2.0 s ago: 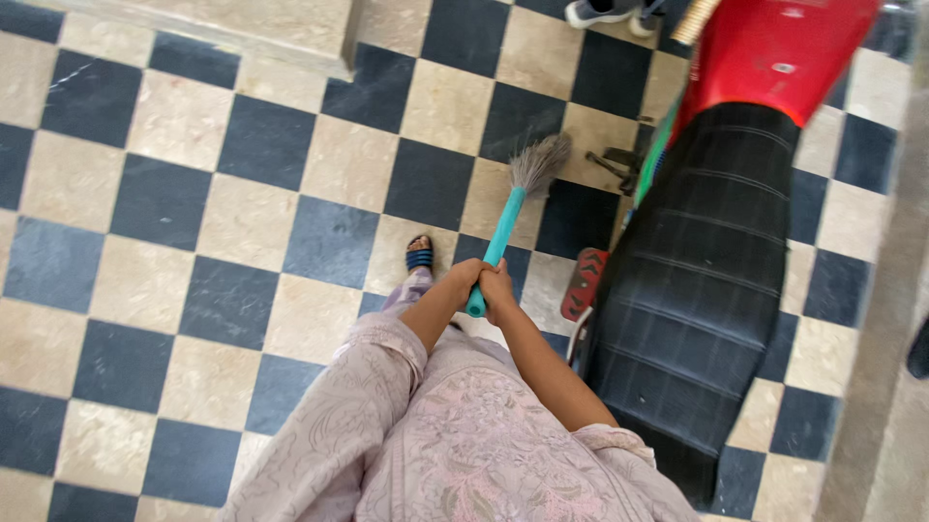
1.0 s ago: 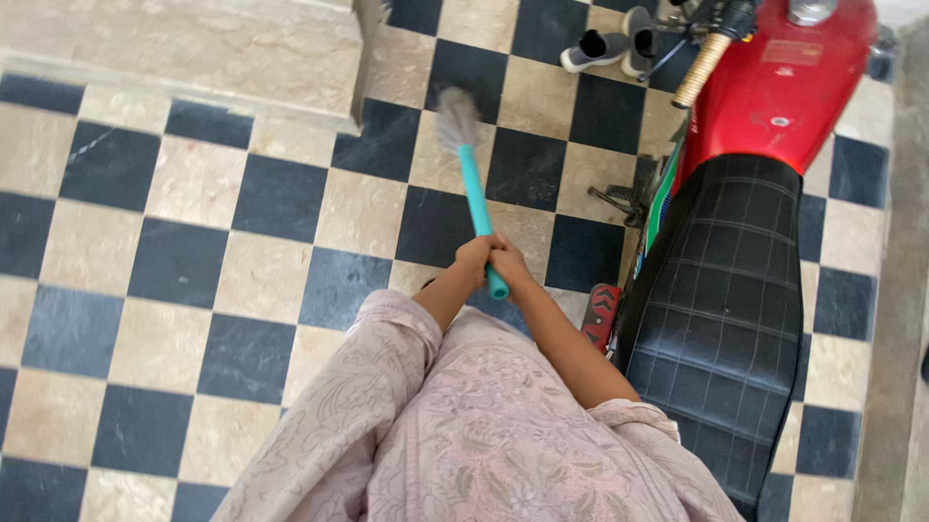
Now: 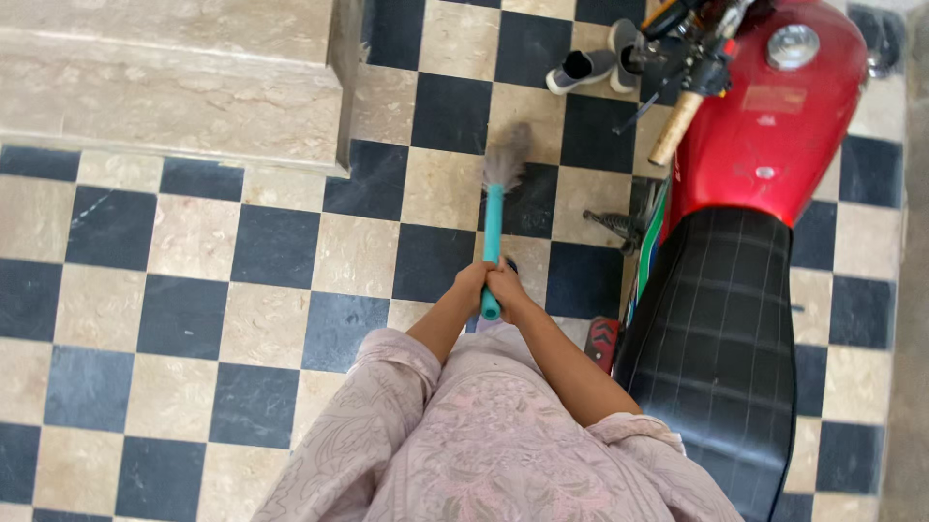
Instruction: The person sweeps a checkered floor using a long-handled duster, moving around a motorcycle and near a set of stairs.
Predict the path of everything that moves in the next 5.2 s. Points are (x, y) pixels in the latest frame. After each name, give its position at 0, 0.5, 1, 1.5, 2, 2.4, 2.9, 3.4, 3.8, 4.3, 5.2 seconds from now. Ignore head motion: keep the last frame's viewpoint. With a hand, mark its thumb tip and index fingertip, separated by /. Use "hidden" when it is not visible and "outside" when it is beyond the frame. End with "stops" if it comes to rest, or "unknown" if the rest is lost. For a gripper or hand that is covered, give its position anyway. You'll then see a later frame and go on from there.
duster with turquoise handle: (493, 218) (449, 184) (548, 144) (554, 138) (505, 134) (483, 92) (562, 18) (580, 0) (594, 16) outside outside
gray shoe with white sole: (581, 71) (581, 71) (581, 71) (581, 71) (581, 71) (581, 71) (581, 71) outside outside (615, 66) (615, 66)
gray shoe with white sole: (624, 55) (624, 55) (624, 55) (624, 55) (624, 55) (624, 55) (624, 55) (624, 55) outside (638, 41) (638, 41)
left hand: (498, 263)/(501, 270) (491, 218)/(490, 223) (545, 185)/(545, 195) (550, 171)/(554, 184) (516, 178)/(518, 187) (518, 133)/(511, 139) (560, 60)/(559, 68) (583, 31)/(574, 48) (587, 40)/(581, 55) (526, 8)/(523, 27) outside
right hand: (483, 274)/(483, 259) (484, 234)/(483, 214) (538, 195)/(548, 181) (540, 180)/(541, 172) (513, 187)/(505, 177) (515, 145)/(503, 136) (547, 60)/(546, 53) (572, 39)/(571, 41) (579, 42)/(571, 50) (517, 7)/(508, 16) outside

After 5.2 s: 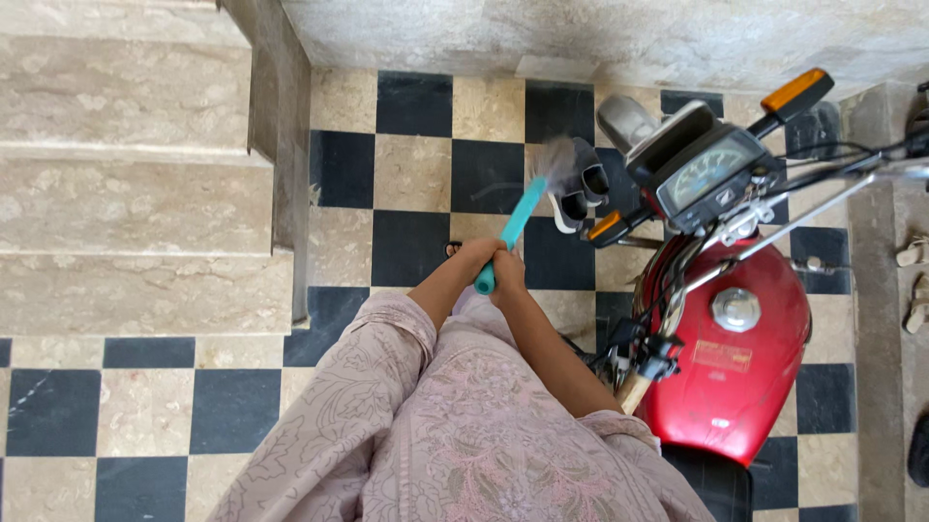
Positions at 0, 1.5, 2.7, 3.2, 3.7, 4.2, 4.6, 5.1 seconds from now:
duster with turquoise handle: (524, 212) (525, 107) (367, 147) (354, 240) (364, 388) (386, 506) outside (325, 510)
left hand: (505, 245)/(505, 252) (525, 146)/(527, 158) (400, 161)/(414, 163) (380, 255)/(398, 253) (392, 400)/(403, 389) (411, 513)/(425, 497) outside (369, 473)/(378, 454)
right hand: (493, 252)/(496, 242) (518, 145)/(516, 145) (399, 168)/(398, 172) (376, 269)/(386, 280) (392, 426)/(406, 429) (423, 520)/(431, 519) outside (379, 496)/(369, 502)

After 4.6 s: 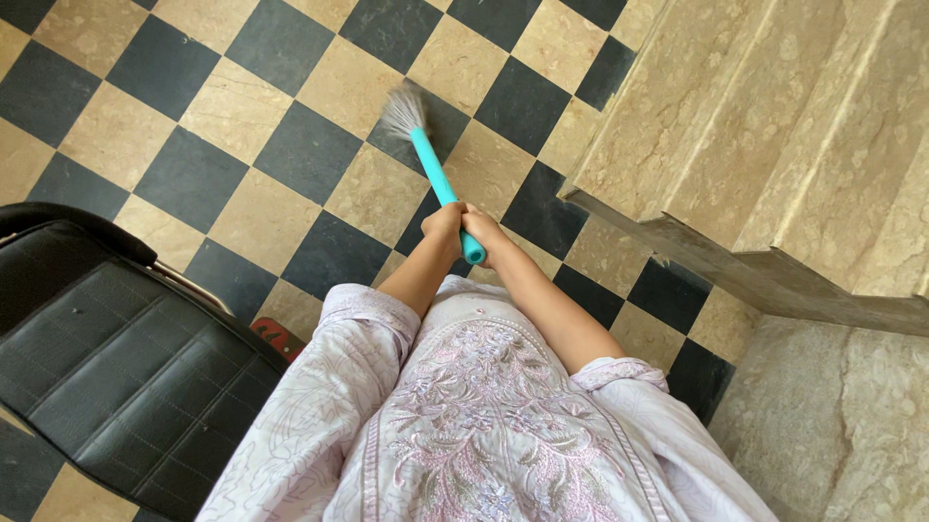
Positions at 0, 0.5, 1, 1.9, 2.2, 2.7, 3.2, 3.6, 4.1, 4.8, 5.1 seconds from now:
duster with turquoise handle: (434, 171) (528, 165) (514, 164) (575, 93) (606, 107) (563, 75) (525, 43) (549, 7) (650, 32) outside outside
left hand: (463, 205)/(458, 214) (528, 212)/(532, 226) (509, 191)/(523, 204) (580, 141)/(573, 147) (592, 147)/(587, 159) (549, 113)/(556, 130) (543, 86)/(548, 98) (569, 59)/(567, 74) (629, 69)/(630, 86) (545, 1)/(553, 17) outside
right hand: (456, 217)/(448, 207) (515, 214)/(510, 201) (497, 195)/(491, 196) (568, 149)/(562, 142) (588, 140)/(580, 143) (542, 120)/(545, 122) (546, 94)/(536, 82) (558, 72)/(554, 65) (623, 62)/(619, 60) (535, 4)/(534, 9) outside

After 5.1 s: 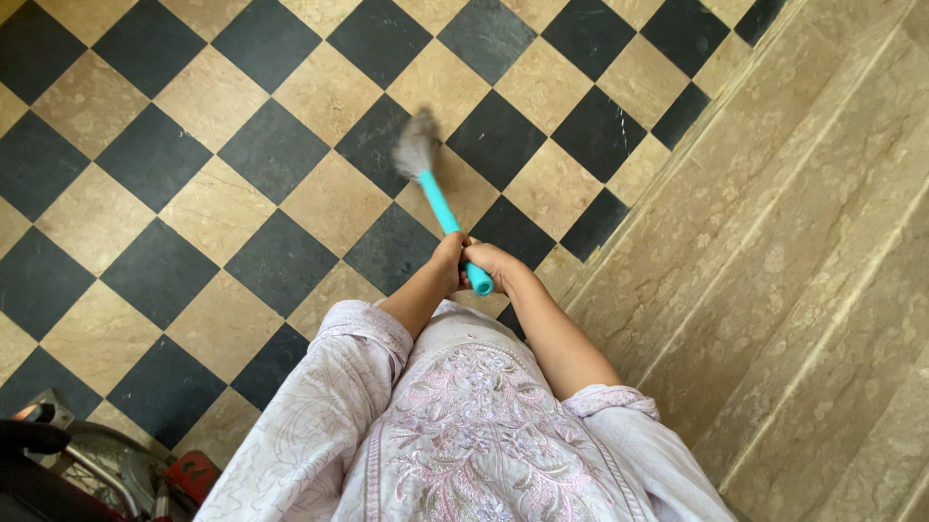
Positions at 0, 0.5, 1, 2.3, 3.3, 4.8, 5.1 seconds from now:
duster with turquoise handle: (437, 200) (447, 157) (578, 225) (568, 115) (643, 134) (590, 38) (562, 28)
left hand: (468, 236)/(473, 244) (483, 208)/(479, 218) (562, 254)/(562, 266) (579, 174)/(575, 176) (625, 165)/(622, 176) (601, 72)/(600, 83) (572, 63)/(577, 68)
right hand: (456, 255)/(451, 245) (468, 224)/(466, 214) (542, 244)/(539, 239) (573, 182)/(570, 169) (615, 164)/(610, 166) (590, 81)/(583, 81) (563, 62)/(556, 64)

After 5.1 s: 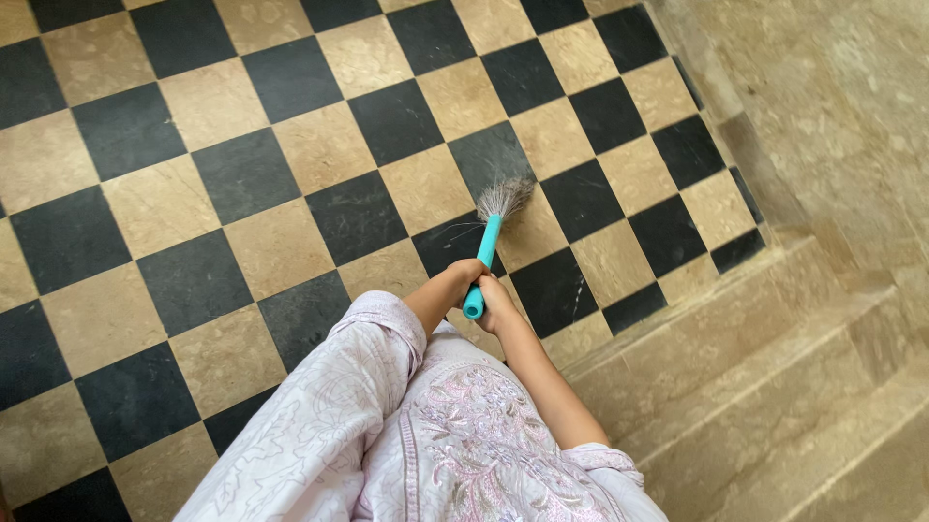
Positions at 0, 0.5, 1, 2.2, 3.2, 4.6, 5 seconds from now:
duster with turquoise handle: (489, 242) (401, 198) (307, 168) (391, 106) (251, 171) (50, 195) (37, 177)
left hand: (488, 274)/(492, 279) (410, 238)/(418, 242) (351, 192)/(354, 197) (386, 138)/(399, 152) (296, 151)/(307, 160) (116, 155)/(130, 162) (110, 150)/(128, 159)
right hand: (474, 275)/(471, 270) (391, 246)/(391, 240) (343, 209)/(335, 202) (374, 150)/(369, 158) (303, 156)/(294, 163) (118, 169)/(108, 178) (83, 150)/(88, 160)

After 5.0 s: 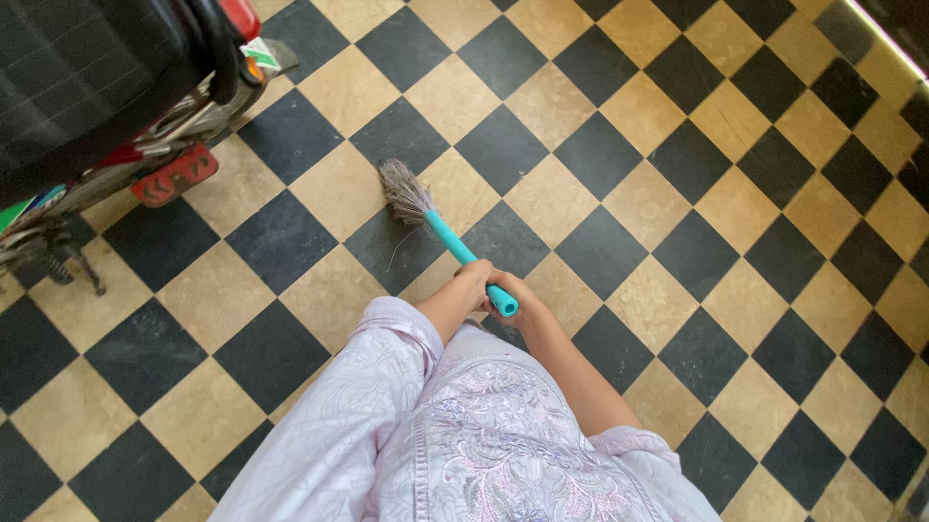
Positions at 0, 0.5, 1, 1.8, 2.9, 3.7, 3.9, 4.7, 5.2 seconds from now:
duster with turquoise handle: (447, 236) (523, 225) (457, 178) (476, 143) (442, 91) (522, 58) (539, 46) (357, 7) outside
left hand: (489, 268)/(487, 277) (526, 267)/(526, 275) (477, 233)/(476, 225) (509, 185)/(501, 191) (482, 120)/(477, 122) (552, 98)/(548, 106) (546, 82)/(544, 86) (408, 23)/(414, 27) (457, 1)/(459, 7)
right hand: (483, 273)/(476, 272) (507, 267)/(507, 259) (462, 243)/(469, 225) (503, 190)/(499, 179) (482, 127)/(470, 120) (544, 103)/(540, 103) (536, 81)/(531, 83) (402, 28)/(392, 27) (446, 1)/(446, 10)

